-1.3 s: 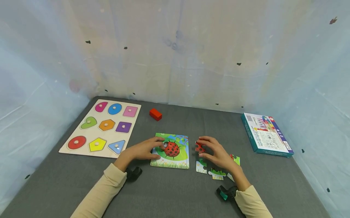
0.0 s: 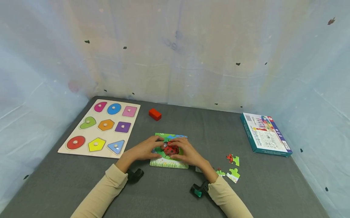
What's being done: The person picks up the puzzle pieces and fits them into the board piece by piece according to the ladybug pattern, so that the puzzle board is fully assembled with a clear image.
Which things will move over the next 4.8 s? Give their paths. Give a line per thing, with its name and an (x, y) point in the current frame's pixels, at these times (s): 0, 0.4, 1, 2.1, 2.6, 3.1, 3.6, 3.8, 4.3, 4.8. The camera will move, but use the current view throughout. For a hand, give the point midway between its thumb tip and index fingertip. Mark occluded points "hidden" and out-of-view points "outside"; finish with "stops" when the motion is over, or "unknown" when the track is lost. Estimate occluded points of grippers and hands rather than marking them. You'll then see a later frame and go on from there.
left hand: (160, 155) (160, 155) (160, 155) (162, 152) (162, 153) (162, 153) (163, 154) (165, 154) (168, 155) (168, 159)
right hand: (167, 153) (168, 154) (167, 155) (168, 153) (169, 155) (169, 155) (169, 155) (169, 154) (171, 149) (197, 146)

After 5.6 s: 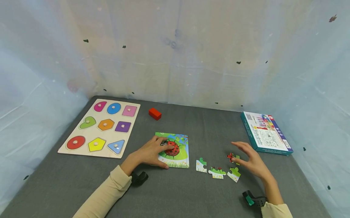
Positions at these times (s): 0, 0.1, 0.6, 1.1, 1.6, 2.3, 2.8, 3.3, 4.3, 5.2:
red and green puzzle piece: (234, 158) (234, 158) (234, 158) (234, 158) (231, 157) (205, 152) (187, 148) (182, 148) stops
right hand: (231, 152) (232, 154) (231, 157) (230, 159) (228, 158) (201, 154) (183, 150) (177, 150) (175, 151) (181, 148)

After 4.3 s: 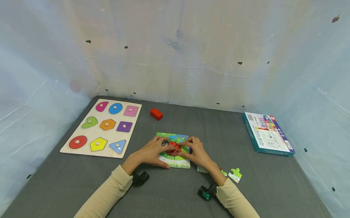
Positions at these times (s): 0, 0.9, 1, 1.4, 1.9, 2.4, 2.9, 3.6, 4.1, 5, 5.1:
white and dark green corner puzzle piece: (201, 169) (201, 169) (201, 169) (201, 169) (201, 169) (201, 169) (201, 169) (201, 169) (202, 166) (176, 156) (173, 156)
left hand: (171, 159) (170, 159) (170, 159) (170, 159) (169, 158) (161, 155) stops
right hand: (176, 151) (182, 148) (182, 148) (180, 146) (180, 146) (179, 146) (181, 146) (197, 164) (199, 167) (174, 158) (171, 157)

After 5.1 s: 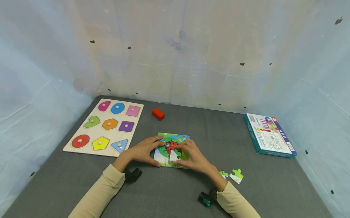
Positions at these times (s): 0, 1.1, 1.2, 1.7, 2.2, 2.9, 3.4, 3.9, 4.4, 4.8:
white and dark green corner puzzle piece: (175, 156) (164, 156) (164, 156) (161, 159) (160, 161) stops
grass edge puzzle piece with red tips: (224, 174) (224, 174) (224, 174) (224, 174) (224, 174) (224, 174) (224, 174) (224, 174) (220, 172) (216, 171)
right hand: (172, 157) (159, 157) (159, 157) (163, 150) (164, 150) (186, 152) (208, 164) (210, 172) (216, 173) (212, 172)

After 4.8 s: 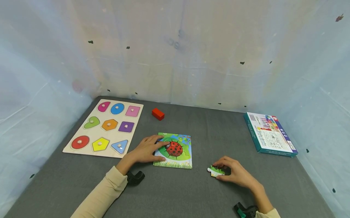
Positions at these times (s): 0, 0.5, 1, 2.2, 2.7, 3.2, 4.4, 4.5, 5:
grass edge puzzle piece with red tips: (217, 171) (191, 159) (177, 158) (173, 159) (172, 161) (175, 162) stops
right hand: (213, 172) (188, 160) (172, 160) (171, 156) (173, 151) (172, 151) (214, 159) (219, 162) (232, 175)

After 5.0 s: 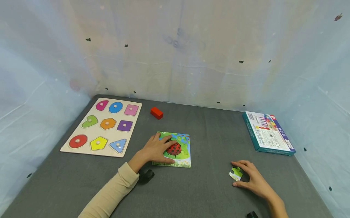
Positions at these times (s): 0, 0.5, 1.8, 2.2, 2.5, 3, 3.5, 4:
white and lime green corner puzzle piece: (236, 174) (236, 174) (189, 158) (184, 158) stops
right hand: (230, 174) (231, 174) (186, 160) (181, 160) stops

